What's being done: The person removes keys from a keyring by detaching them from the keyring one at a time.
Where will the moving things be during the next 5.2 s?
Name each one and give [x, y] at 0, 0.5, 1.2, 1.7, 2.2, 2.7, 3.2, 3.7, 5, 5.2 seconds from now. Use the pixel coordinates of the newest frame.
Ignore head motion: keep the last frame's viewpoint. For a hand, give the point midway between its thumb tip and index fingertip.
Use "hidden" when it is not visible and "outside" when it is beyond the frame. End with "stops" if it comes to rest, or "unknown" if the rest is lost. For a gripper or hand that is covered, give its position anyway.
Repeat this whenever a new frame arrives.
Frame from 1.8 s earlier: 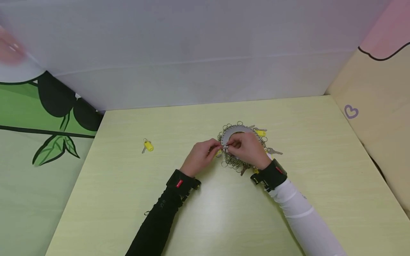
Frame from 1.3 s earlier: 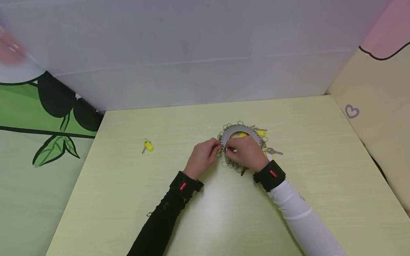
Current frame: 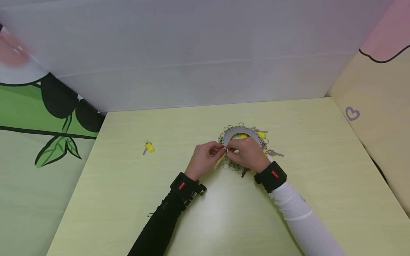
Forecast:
key with yellow tag: [220, 159] [222, 159] [229, 162] [227, 161] [226, 162] [224, 161] [226, 160] [223, 161] [164, 143] [163, 142]
left hand: [219, 149] [221, 150] [221, 153] [222, 153] [223, 152] [221, 151] [222, 151] [221, 150] [159, 138] [159, 139]

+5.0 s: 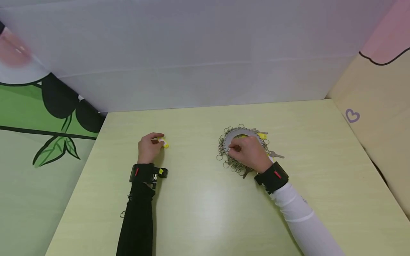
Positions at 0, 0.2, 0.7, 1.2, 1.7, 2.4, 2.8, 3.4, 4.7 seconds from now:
round metal keyring disc with keys: [242, 148] [242, 148] [242, 148] [242, 147] [243, 147] [240, 151] [239, 149] [234, 146] [231, 142]
left hand: [159, 138] [159, 139] [161, 138] [208, 152] [223, 163] [226, 168] [220, 163] [220, 161] [207, 143]
right hand: [225, 148] [225, 148] [227, 148] [229, 150] [231, 150] [221, 160] [219, 154] [218, 146] [244, 169]

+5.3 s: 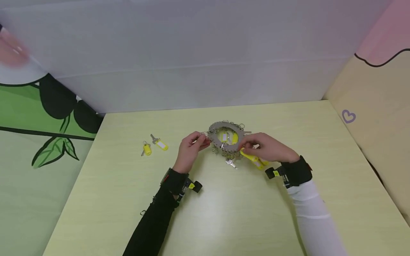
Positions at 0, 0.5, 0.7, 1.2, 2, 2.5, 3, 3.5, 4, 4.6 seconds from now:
round metal keyring disc with keys: [226, 137] [225, 138] [224, 138] [223, 137] [224, 141] [225, 146] stops
key with yellow tag: [247, 154] [240, 145] [240, 145] [238, 143] [240, 145] [239, 144] [239, 147] [235, 146] hidden hidden
left hand: [201, 139] [200, 138] [208, 142] [222, 144] [222, 149] [224, 154] [222, 153] stops
right hand: [234, 151] [228, 142] [228, 140] [227, 138] [228, 141] [229, 142] [224, 149] [225, 146] stops

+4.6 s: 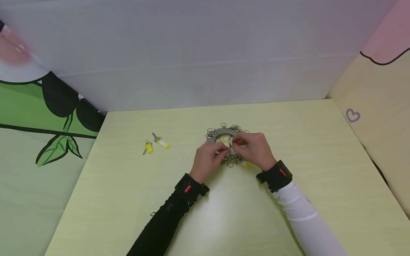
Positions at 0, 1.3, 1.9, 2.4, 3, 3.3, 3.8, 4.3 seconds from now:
left hand: [223, 151] [224, 148] [222, 146] [223, 146] [224, 148] [224, 148] [221, 145] [216, 143]

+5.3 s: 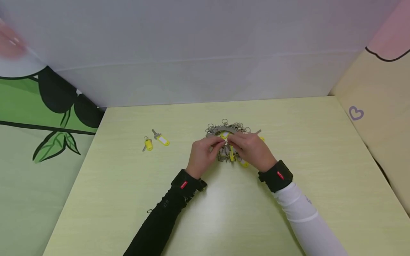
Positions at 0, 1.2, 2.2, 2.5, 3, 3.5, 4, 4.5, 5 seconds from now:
key with yellow tag: [231, 151] [233, 153] [233, 153] [233, 152] [238, 150] [268, 130] [292, 124] [293, 130] [289, 129]
right hand: [223, 144] [220, 144] [220, 146] [222, 145] [227, 144] [260, 122] [289, 121] [291, 132] [268, 128]

